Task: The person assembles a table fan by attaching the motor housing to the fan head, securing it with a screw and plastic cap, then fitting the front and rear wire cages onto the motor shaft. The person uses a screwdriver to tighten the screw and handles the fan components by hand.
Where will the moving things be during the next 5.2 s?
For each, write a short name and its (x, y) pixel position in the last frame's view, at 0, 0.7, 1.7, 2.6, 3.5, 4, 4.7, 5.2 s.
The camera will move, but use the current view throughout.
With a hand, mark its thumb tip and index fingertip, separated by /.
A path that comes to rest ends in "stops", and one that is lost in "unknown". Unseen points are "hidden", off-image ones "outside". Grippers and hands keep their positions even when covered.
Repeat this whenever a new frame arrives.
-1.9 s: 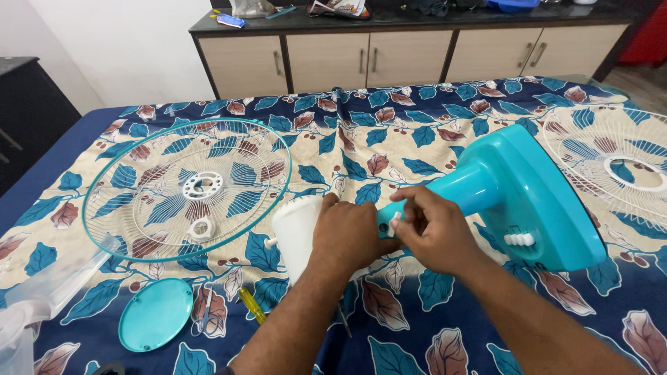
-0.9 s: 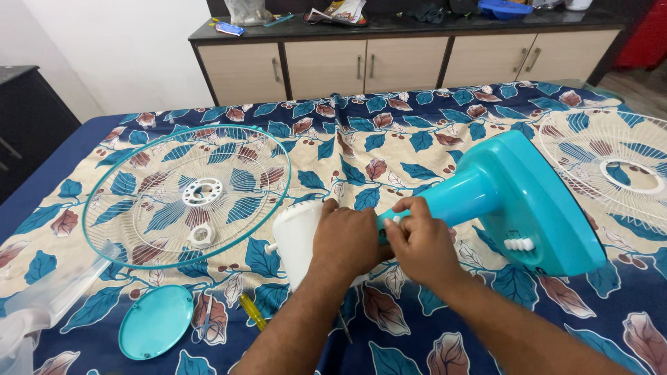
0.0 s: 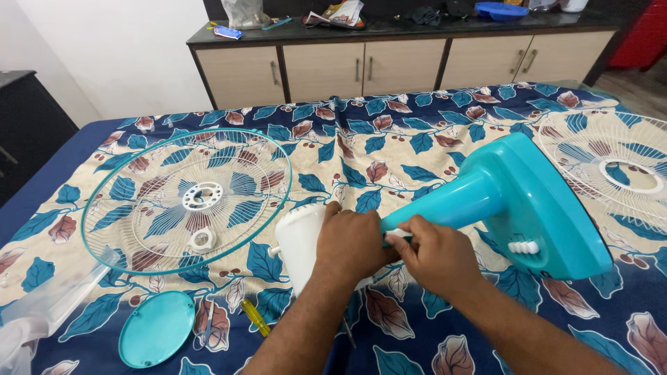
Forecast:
left hand: (402, 254)/(368, 235) (404, 258)/(368, 232) (389, 245)/(369, 233) (398, 251)/(373, 229) (409, 259)/(370, 235) (404, 258)/(369, 236) (405, 255)/(371, 234) (405, 261)/(370, 235)
right hand: (388, 240)/(405, 233) (400, 253)/(394, 218) (385, 243)/(409, 251) (390, 255)/(389, 224) (395, 218)/(414, 238) (396, 247)/(411, 237) (391, 239)/(403, 233) (398, 249)/(392, 232)

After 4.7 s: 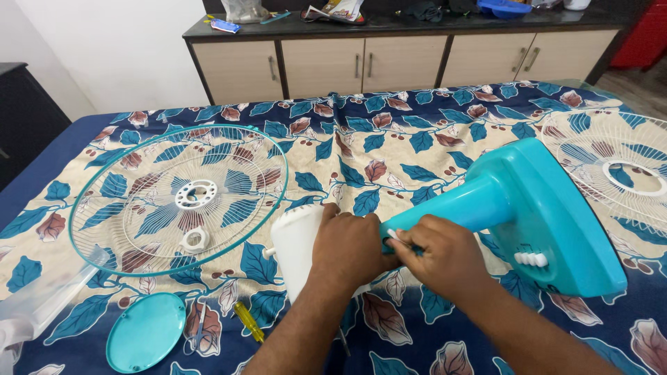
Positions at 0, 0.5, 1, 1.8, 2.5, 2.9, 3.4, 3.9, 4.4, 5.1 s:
white wing screw knob: (394, 235) (394, 245) (398, 237) (397, 233) (397, 232) (390, 225) (388, 219) stops
left hand: (404, 260)/(369, 237) (404, 266)/(368, 239) (394, 251)/(368, 239) (392, 256)/(366, 236) (396, 252)/(367, 237) (399, 258)/(364, 233) (393, 243)/(403, 197) (390, 188)/(372, 201) (392, 232)/(365, 229) (375, 224)/(389, 215)
right hand: (389, 244)/(402, 237) (397, 254)/(391, 237) (386, 238)/(396, 227) (386, 251)/(401, 220) (386, 240)/(399, 219) (423, 238)/(438, 229) (419, 257)/(428, 215) stops

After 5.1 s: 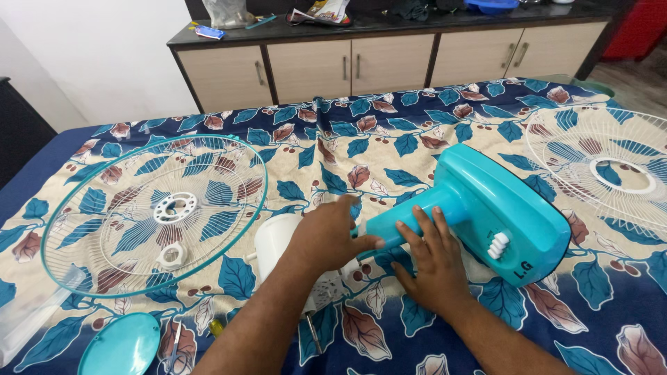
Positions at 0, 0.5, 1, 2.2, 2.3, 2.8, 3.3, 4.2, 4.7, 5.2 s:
left hand: (351, 234)/(365, 225) (364, 234)/(380, 237) (371, 242)/(362, 221) (361, 242)/(360, 233) (356, 237)/(377, 241) (354, 242)/(362, 244) (366, 217)/(366, 201) (362, 211)/(353, 203) (349, 209)/(345, 194) (364, 237)/(359, 230)

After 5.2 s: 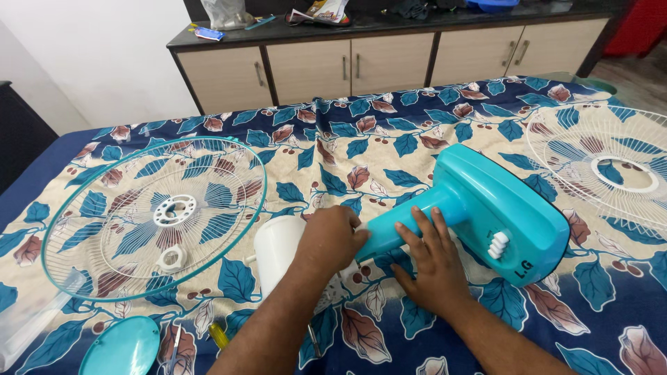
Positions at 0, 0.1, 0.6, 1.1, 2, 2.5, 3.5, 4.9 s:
left hand: (363, 238)/(357, 231) (355, 249)/(378, 245) (357, 219)/(366, 205) (354, 238)/(370, 244) (304, 235)/(302, 201) (295, 235)/(284, 214) stops
right hand: (394, 269)/(398, 226) (393, 269)/(397, 225) (394, 269)/(398, 226) (395, 270)/(398, 227) (397, 245)/(396, 222) (358, 222)/(361, 212) (359, 238)/(355, 236) (360, 237)/(355, 222)

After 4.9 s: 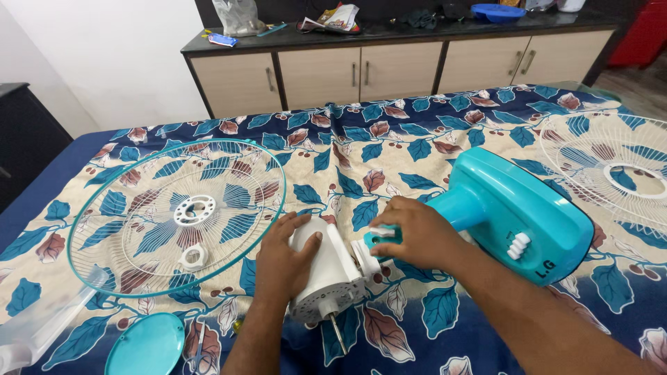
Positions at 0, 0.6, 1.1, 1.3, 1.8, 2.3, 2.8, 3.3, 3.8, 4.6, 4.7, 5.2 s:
teal fan body with white motor: (431, 219) (432, 218) (431, 220) (431, 219) (432, 217) (427, 211) (427, 216) (424, 220) (430, 230) (448, 243) stops
left hand: (318, 236)/(307, 216) (318, 237)/(307, 217) (318, 237)/(307, 217) (318, 237)/(307, 217) (317, 236)/(307, 215) (318, 236)/(307, 217) (318, 236)/(307, 217) (317, 234)/(307, 217) (313, 235)/(305, 217) (260, 348)/(256, 334) outside/(217, 363) outside
right hand: (382, 240)/(377, 225) (380, 242)/(378, 217) (408, 213)/(406, 221) (389, 224)/(387, 204) (379, 239)/(380, 229) (374, 237)/(380, 229) (394, 238)/(400, 232) (423, 249)/(399, 204) (427, 253)/(408, 208) (413, 321)/(413, 298) (406, 336)/(409, 319) outside

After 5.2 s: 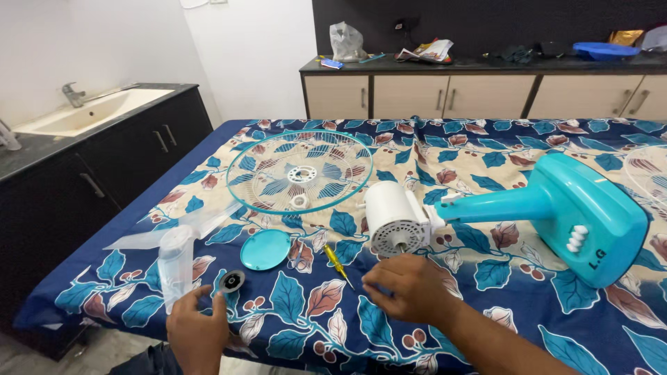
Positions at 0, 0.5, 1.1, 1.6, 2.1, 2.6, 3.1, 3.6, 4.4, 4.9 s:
teal fan body with white motor: (503, 206) (503, 206) (503, 206) (503, 206) (503, 206) (503, 206) (494, 206) (495, 200) (509, 191) (513, 191)
black round cap nut: (232, 280) (230, 282) (331, 287) (400, 294) (406, 300) (293, 272) stops
left hand: (219, 292)/(206, 289) (244, 289)/(226, 269) (339, 298)/(328, 279) (396, 305)/(387, 289) (410, 302)/(394, 311) (315, 282)/(292, 274) (405, 255)/(404, 264) (398, 234)/(410, 252) (421, 217)/(422, 227) (396, 230)/(387, 229)
right hand: (368, 291)/(369, 282) (331, 297)/(333, 265) (341, 298)/(342, 258) (393, 305)/(399, 284) (406, 321)/(410, 287) (491, 269)/(516, 248) (575, 264)/(648, 240) (576, 240)/(597, 222) (626, 228)/(629, 219) outside

